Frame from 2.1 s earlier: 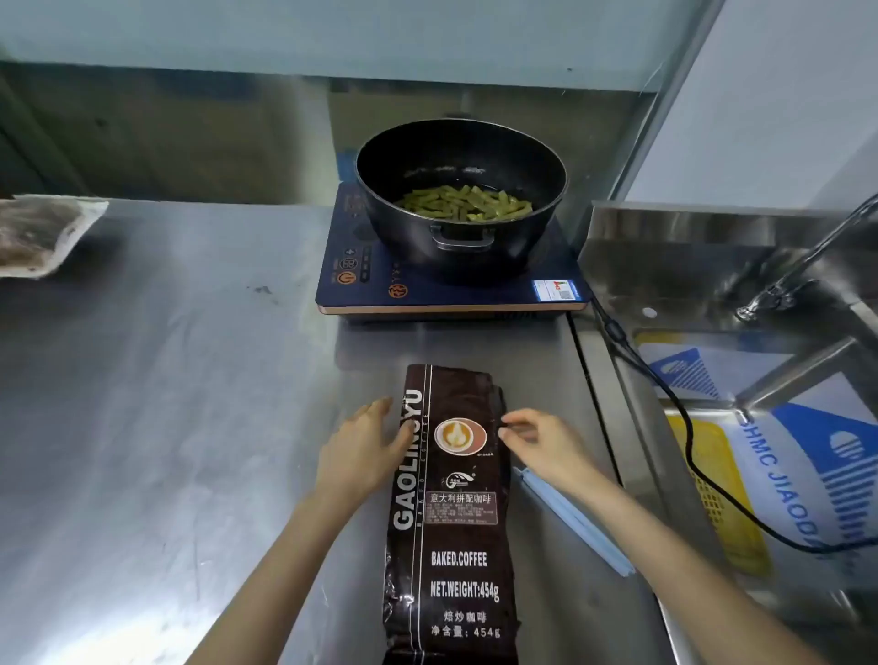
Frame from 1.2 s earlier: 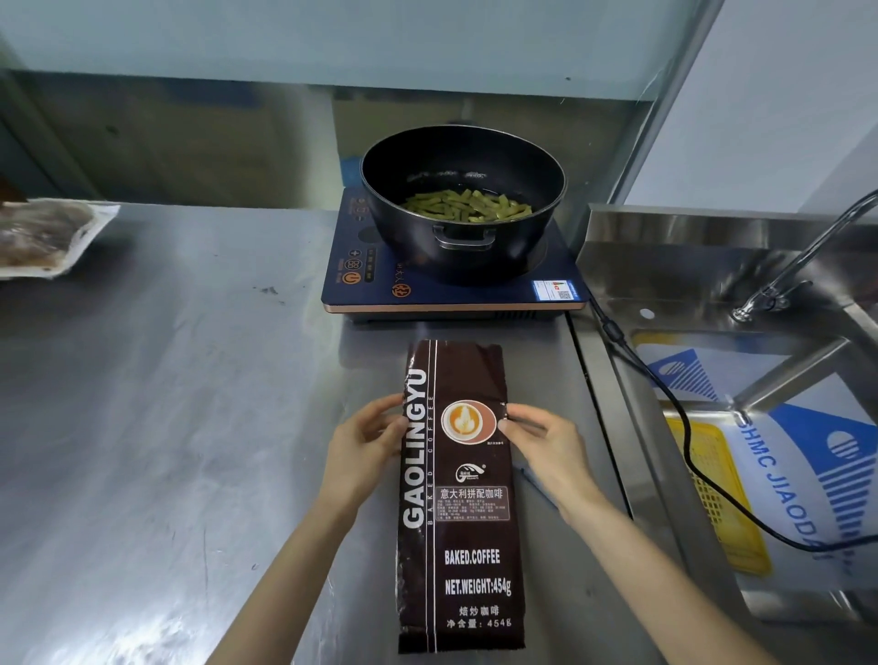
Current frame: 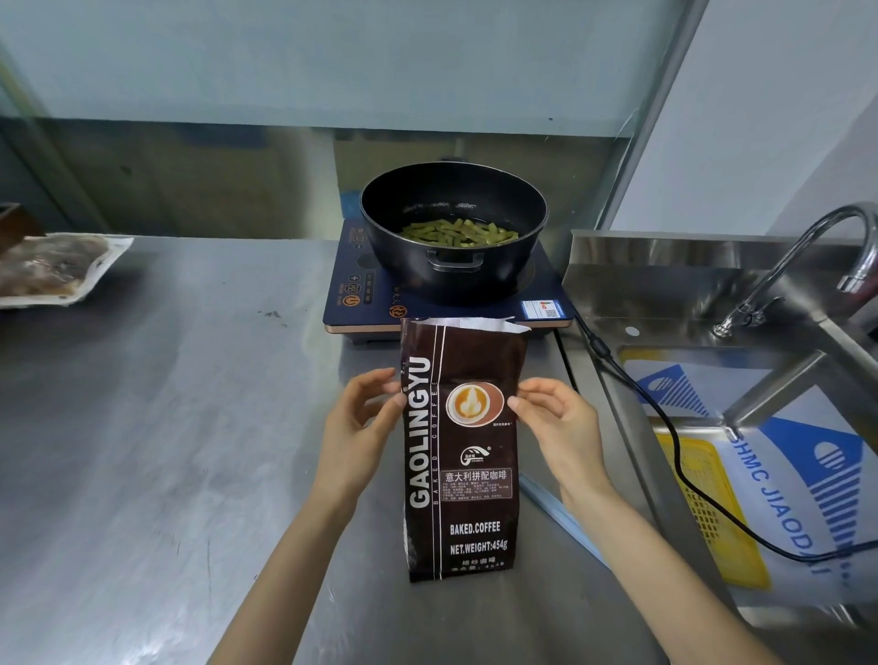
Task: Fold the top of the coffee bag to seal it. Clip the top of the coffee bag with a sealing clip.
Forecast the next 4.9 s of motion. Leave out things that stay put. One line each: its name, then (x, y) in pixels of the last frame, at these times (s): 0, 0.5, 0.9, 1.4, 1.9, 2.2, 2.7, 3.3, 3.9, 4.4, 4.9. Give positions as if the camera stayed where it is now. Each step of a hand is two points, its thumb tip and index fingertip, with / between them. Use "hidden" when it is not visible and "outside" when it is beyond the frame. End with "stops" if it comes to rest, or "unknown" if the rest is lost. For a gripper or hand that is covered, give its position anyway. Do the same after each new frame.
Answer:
dark brown coffee bag: (462, 452) (461, 468) (462, 476) stops
light blue sealing clip: (562, 517) (562, 517) (562, 517) (562, 517) (562, 517) (562, 517) (562, 517) (562, 517) (562, 517) (557, 501) (568, 429)
left hand: (400, 392)/(399, 372) (400, 394)/(413, 389) (398, 396)/(412, 393) (399, 384)/(417, 385) (408, 402)/(413, 378) (416, 419)/(422, 391) (425, 437)/(422, 395) (425, 429)/(433, 405) (427, 424)/(431, 396) (427, 423)/(427, 390) (427, 419)/(419, 389)
right hand: (508, 398)/(516, 386) (509, 398)/(516, 370) (521, 397)/(502, 384) (532, 369)/(502, 385) (516, 402)/(507, 379) (507, 425)/(506, 382) (497, 438)/(498, 408) (503, 430)/(505, 405) (540, 480)/(545, 453) (551, 506)/(545, 483) (563, 440)/(558, 406)

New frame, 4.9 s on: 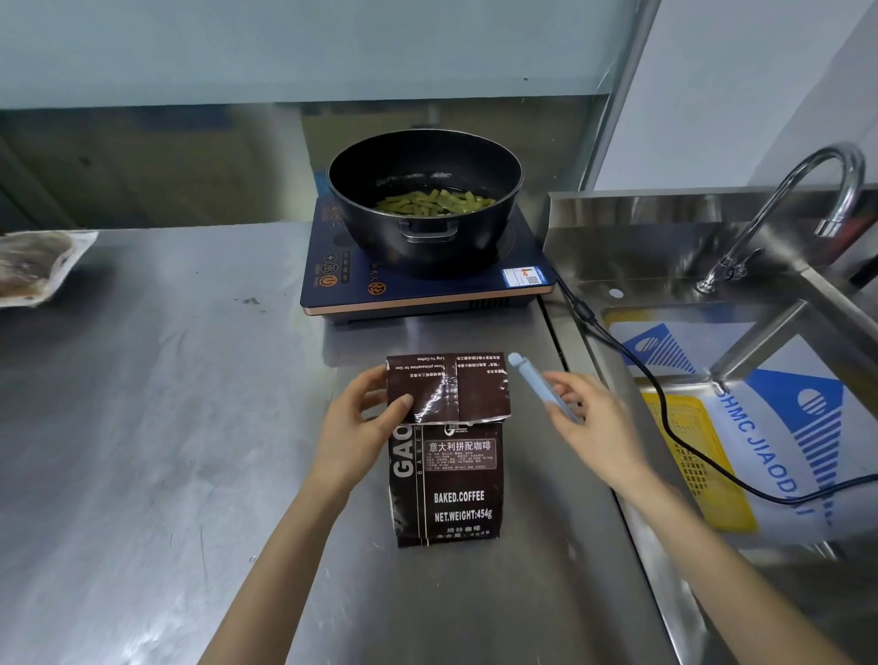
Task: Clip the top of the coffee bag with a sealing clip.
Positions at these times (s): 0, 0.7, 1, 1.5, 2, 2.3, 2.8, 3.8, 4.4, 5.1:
light blue sealing clip: (545, 391) (450, 365) (436, 380) (435, 384) (442, 384) (450, 388) (462, 388) (483, 355) (431, 371) (419, 369)
left hand: (407, 392)/(398, 364) (409, 396)/(411, 364) (401, 373)/(420, 370) (393, 370)/(423, 382) (392, 372)/(421, 386) (386, 369)/(416, 384) (384, 366)/(411, 377) (401, 396)/(391, 353) (396, 400)/(390, 354) (393, 397)/(370, 345)
right hand: (546, 404)/(540, 372) (469, 373)/(447, 347) (459, 386)/(434, 360) (452, 395)/(432, 368) (453, 394)/(436, 364) (475, 406)/(471, 388) (516, 406)/(507, 393) (557, 360)/(544, 355) (503, 365)/(498, 348) (488, 362)/(480, 348)

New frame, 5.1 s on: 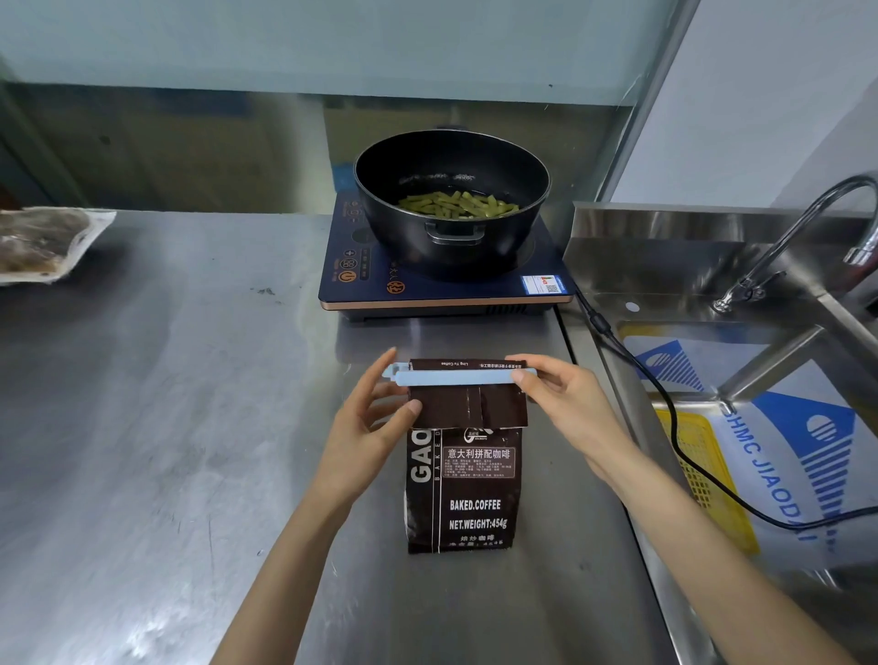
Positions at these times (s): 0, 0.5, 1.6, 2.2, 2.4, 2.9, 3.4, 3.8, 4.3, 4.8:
left hand: (415, 399)/(395, 345) (402, 374)/(403, 362) (397, 374)/(398, 372) (399, 378)/(398, 374) (399, 380)/(399, 371) (396, 378)/(394, 377) (399, 379)/(399, 371) (407, 387)/(400, 366) (408, 393)/(399, 363) (418, 448)/(418, 434)
right hand: (512, 369)/(505, 355) (511, 372)/(506, 358) (466, 356)/(462, 319) (413, 374)/(407, 364) (415, 372)/(412, 360) (416, 371)/(413, 358) (425, 372)/(424, 351) (498, 376)/(501, 340) (505, 437)/(512, 434) (504, 432)/(510, 429)

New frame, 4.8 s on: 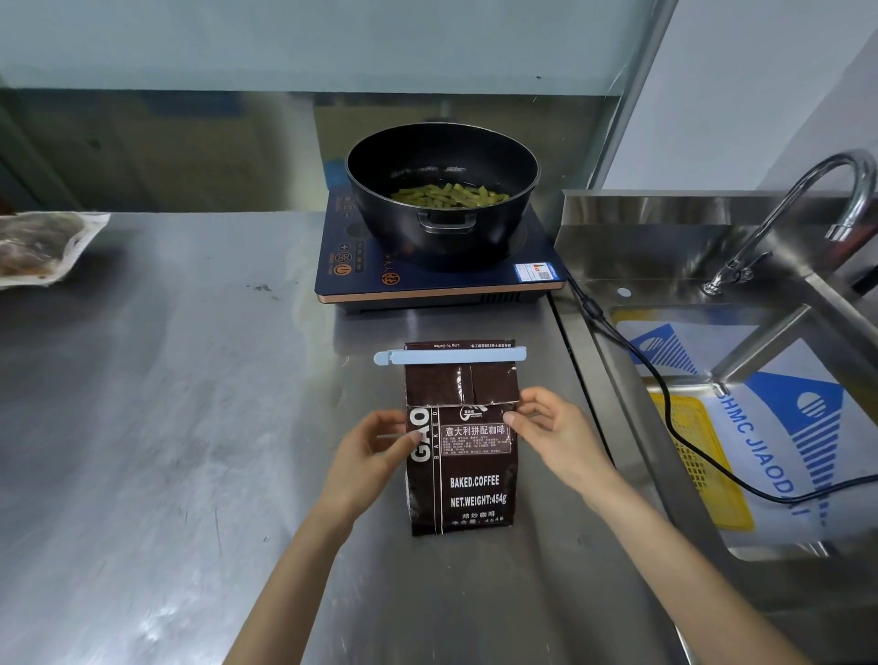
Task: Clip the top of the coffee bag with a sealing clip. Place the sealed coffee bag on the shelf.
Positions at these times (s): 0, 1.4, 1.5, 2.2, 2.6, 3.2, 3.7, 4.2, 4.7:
dark brown coffee bag: (461, 437) (720, 546) (815, 600) outside outside outside hidden hidden hidden
light blue sealing clip: (451, 355) (759, 439) (866, 485) outside outside hidden hidden hidden hidden
left hand: (417, 431)/(417, 418) (663, 507)/(669, 528) (740, 545)/(751, 574) outside outside outside unknown
right hand: (500, 412)/(506, 409) (795, 558)/(828, 563) outside outside outside unknown

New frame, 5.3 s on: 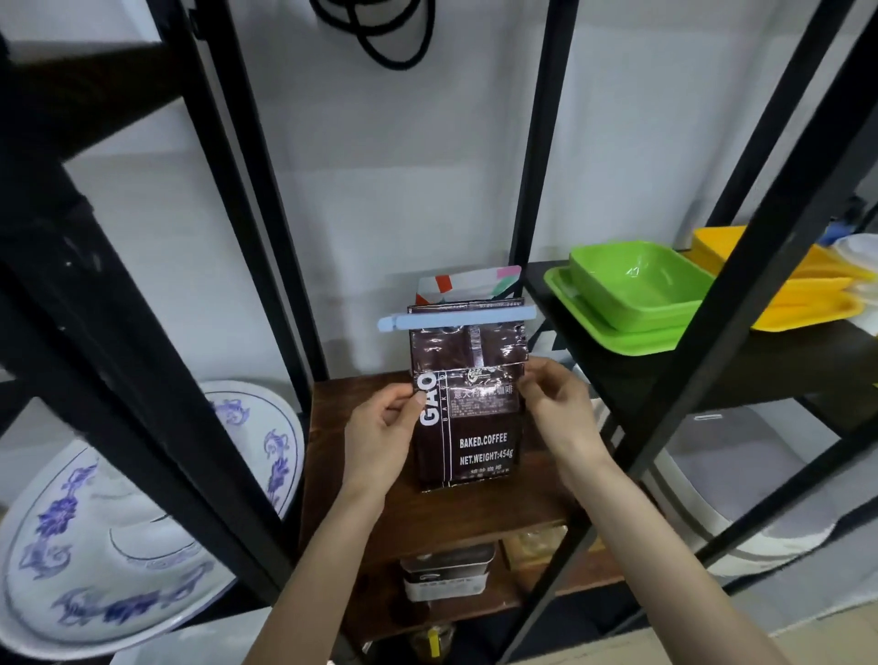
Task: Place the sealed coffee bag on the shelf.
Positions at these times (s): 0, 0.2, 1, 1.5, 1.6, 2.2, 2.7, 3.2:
dark brown coffee bag: (468, 395) (468, 372) (470, 352) (466, 356) stops
light blue sealing clip: (458, 318) (460, 304) (462, 286) (452, 284) (453, 284) (448, 282) stops
left hand: (421, 391)/(424, 384) (427, 373)/(420, 361) (437, 351)/(429, 337) (430, 354)/(429, 335) (430, 355)/(429, 333) (429, 353)/(418, 327) (427, 357)/(416, 330) (427, 359)/(410, 329)
right hand: (521, 375)/(509, 363) (518, 354)/(510, 343) (511, 336)/(508, 321) (501, 344)/(503, 324) (500, 347)/(503, 325) (491, 347)/(497, 323) (490, 350)/(494, 324) (487, 354)/(496, 319)

